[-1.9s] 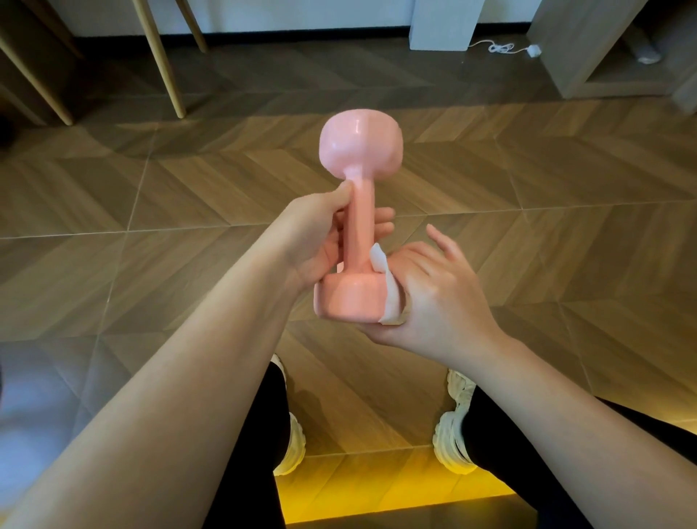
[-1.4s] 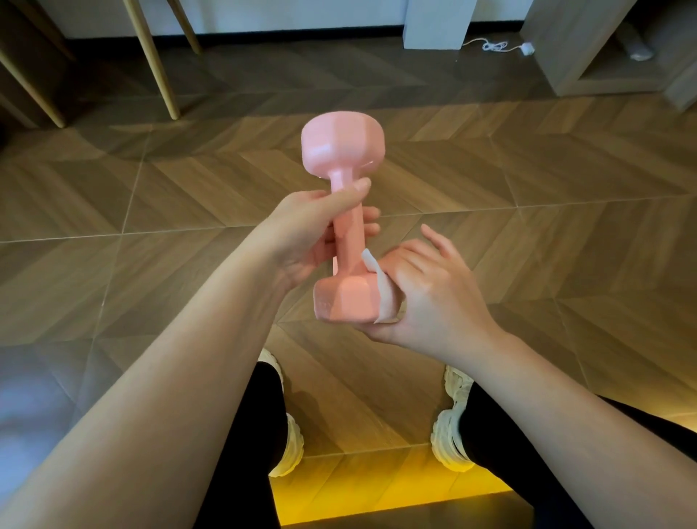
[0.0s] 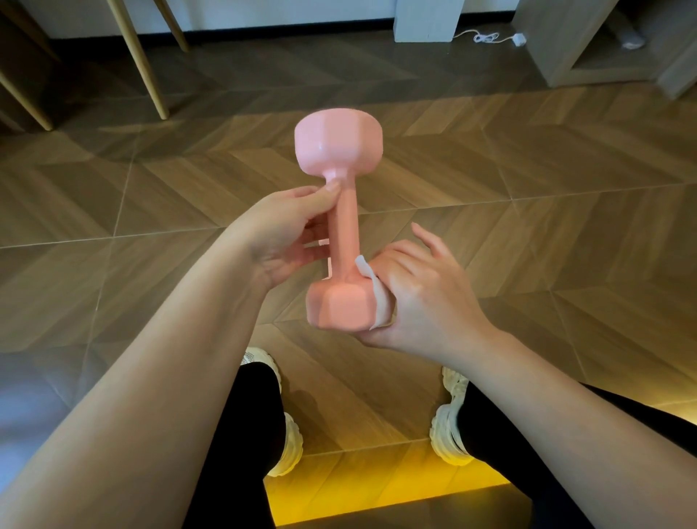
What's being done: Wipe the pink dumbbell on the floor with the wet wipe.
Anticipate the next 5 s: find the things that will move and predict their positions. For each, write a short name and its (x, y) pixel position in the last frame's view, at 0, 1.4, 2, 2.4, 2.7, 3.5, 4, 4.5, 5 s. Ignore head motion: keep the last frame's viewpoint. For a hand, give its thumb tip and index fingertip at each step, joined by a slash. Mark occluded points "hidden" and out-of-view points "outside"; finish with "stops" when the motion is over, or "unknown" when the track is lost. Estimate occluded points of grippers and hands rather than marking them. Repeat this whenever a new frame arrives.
pink dumbbell: (343, 227) (337, 225) (338, 230) (344, 235) (332, 240) (366, 254) (427, 193) (451, 193) (450, 184)
white wet wipe: (379, 294) (375, 288) (381, 288) (376, 275) (391, 271) (361, 277) (401, 204) (462, 174) (461, 166)
left hand: (341, 183)/(348, 200) (325, 178)/(354, 195) (343, 183)/(355, 194) (346, 192)/(359, 201) (331, 195)/(347, 208) (366, 220)/(379, 231) (371, 200)/(399, 237) (418, 225)/(405, 237) (427, 236)/(386, 186)
right hand: (355, 314)/(374, 278) (342, 313)/(371, 281) (349, 321)/(372, 280) (352, 317)/(338, 286) (382, 257)/(403, 297) (357, 279)/(350, 280) (410, 207)/(390, 204) (480, 156)/(461, 158) (495, 150)/(461, 155)

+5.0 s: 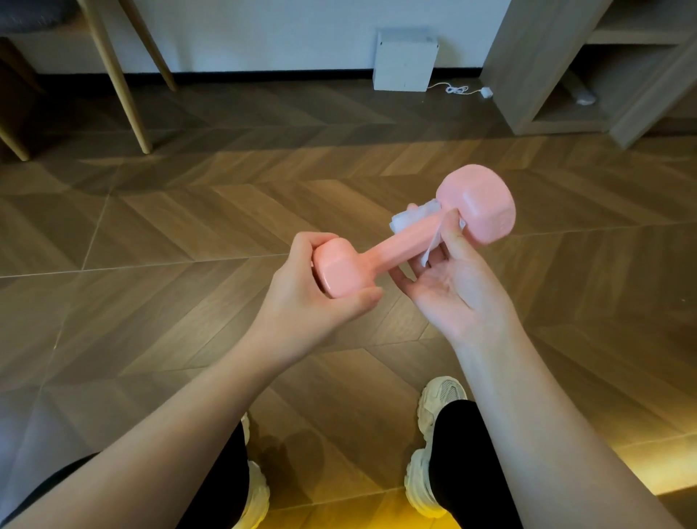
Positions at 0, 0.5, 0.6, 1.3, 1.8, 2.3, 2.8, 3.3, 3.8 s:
pink dumbbell: (405, 242) (413, 250) (415, 249) (422, 250) (416, 254) (426, 255) (425, 251) stops
white wet wipe: (417, 222) (432, 245) (438, 252) (441, 254) (438, 254) (449, 253) (442, 248) (432, 252) (421, 253)
left hand: (380, 295)/(344, 243) (385, 313)/(350, 236) (390, 314)/(355, 233) (393, 312)/(369, 228) (350, 236)/(375, 294) (394, 266)/(369, 257) (400, 323)/(381, 234) (401, 314)/(363, 241) (388, 294)/(364, 242)
right hand: (446, 212)/(419, 211) (448, 221)/(437, 216) (450, 218)/(440, 217) (455, 219)/(447, 220) (443, 211)/(438, 215) (457, 215)/(449, 221) (452, 216)/(437, 219) (443, 222)/(422, 226) (429, 230)/(408, 229)

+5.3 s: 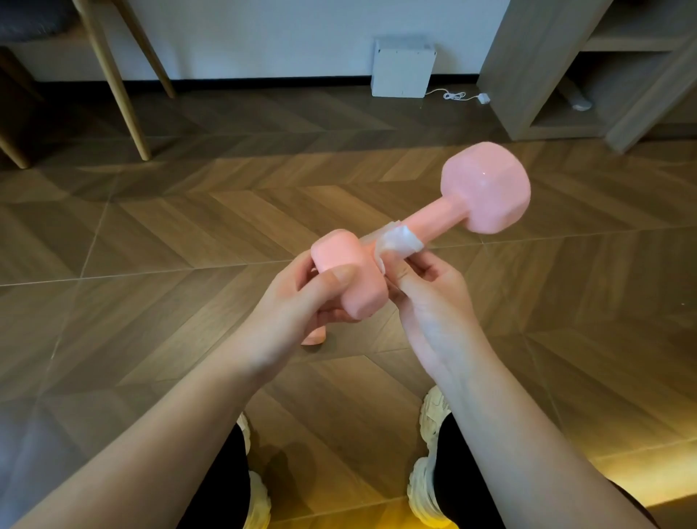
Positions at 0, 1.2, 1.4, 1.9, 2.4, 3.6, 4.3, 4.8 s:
white wet wipe: (396, 241) (406, 239) (413, 245) stops
left hand: (353, 272)/(358, 258) (346, 252)/(375, 280) (379, 327)/(350, 238) (378, 316)/(359, 236) (355, 264)/(359, 258) (359, 258)/(359, 255) (381, 293)/(348, 224) (339, 241)/(353, 244)
right hand: (382, 256)/(376, 241) (399, 242)/(383, 225) (402, 245)/(390, 228) (409, 238)/(395, 222) (409, 236)/(386, 225) (403, 246)/(391, 236) (412, 237)/(393, 231) (416, 235)/(402, 224)

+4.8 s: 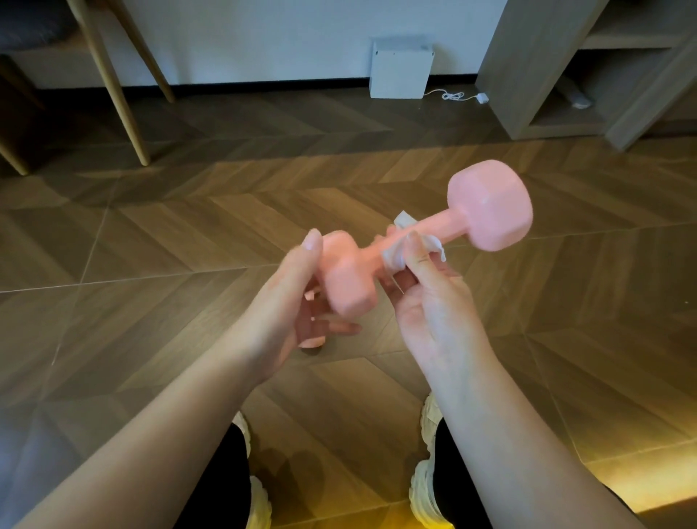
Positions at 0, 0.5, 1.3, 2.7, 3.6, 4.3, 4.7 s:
pink dumbbell: (415, 240) (415, 241) (399, 252) (413, 270) (322, 291) (271, 315) (275, 315)
pink dumbbell: (311, 327) (311, 327) (311, 327) (311, 327) (311, 327) (311, 327) (300, 264)
white wet wipe: (405, 248) (412, 248) (419, 244) (431, 251) (396, 273) (337, 303) (307, 303)
left hand: (331, 245)/(348, 247) (342, 257)/(358, 269) (376, 301)/(340, 245) (389, 349)/(367, 276) (351, 306)/(337, 288) (286, 307)/(292, 304) (286, 311)/(295, 305)
right hand: (409, 238)/(396, 226) (417, 234)/(406, 223) (430, 231)/(416, 217) (440, 232)/(429, 231) (391, 263)/(380, 264) (338, 297)/(338, 298) (308, 295)/(304, 298)

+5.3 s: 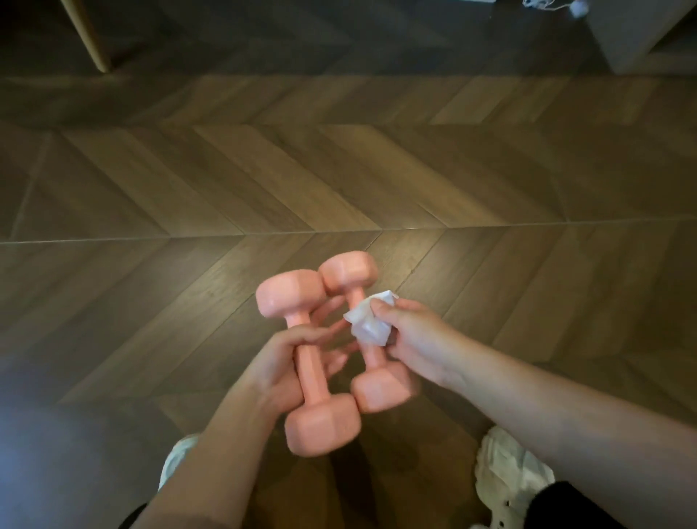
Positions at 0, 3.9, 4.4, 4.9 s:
pink dumbbell: (307, 360) hidden outside hidden
white wet wipe: (370, 319) hidden outside hidden
right hand: (368, 303)/(355, 308) (535, 423)/(481, 444) outside outside/(478, 504)

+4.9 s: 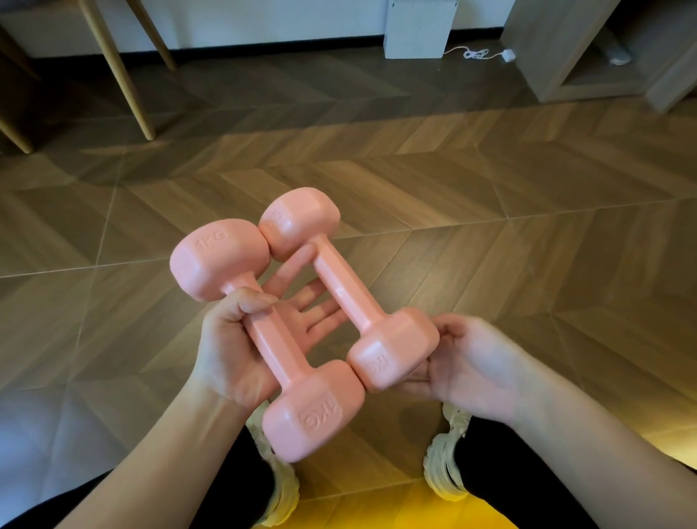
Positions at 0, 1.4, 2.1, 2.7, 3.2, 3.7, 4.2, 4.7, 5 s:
pink dumbbell: (269, 336) (299, 289) (297, 289) (351, 346) (349, 349) (330, 325) (344, 248) (372, 174) outside
pink dumbbell: (346, 286) (364, 232) (364, 230) (421, 317) (422, 321) (428, 291) (418, 238) (458, 178) (619, 16)
white wet wipe: hidden (457, 291) (448, 301) (448, 292) (436, 301) (448, 281) (436, 230) (477, 172) (648, 9)
left hand: (286, 299)/(329, 245) (315, 254)/(336, 197) (314, 253)/(337, 195) (380, 321)/(410, 272) (376, 329)/(403, 300) (341, 285)/(347, 295) (355, 217)/(356, 222) (384, 146)/(386, 152) outside
right hand: (418, 324)/(382, 325) (459, 287)/(426, 272) (458, 291)/(422, 278) (411, 315)/(418, 324) (408, 314)/(415, 333) (419, 284)/(408, 296) (413, 229)/(399, 242) (454, 172)/(439, 179) (607, 13)/(593, 18)

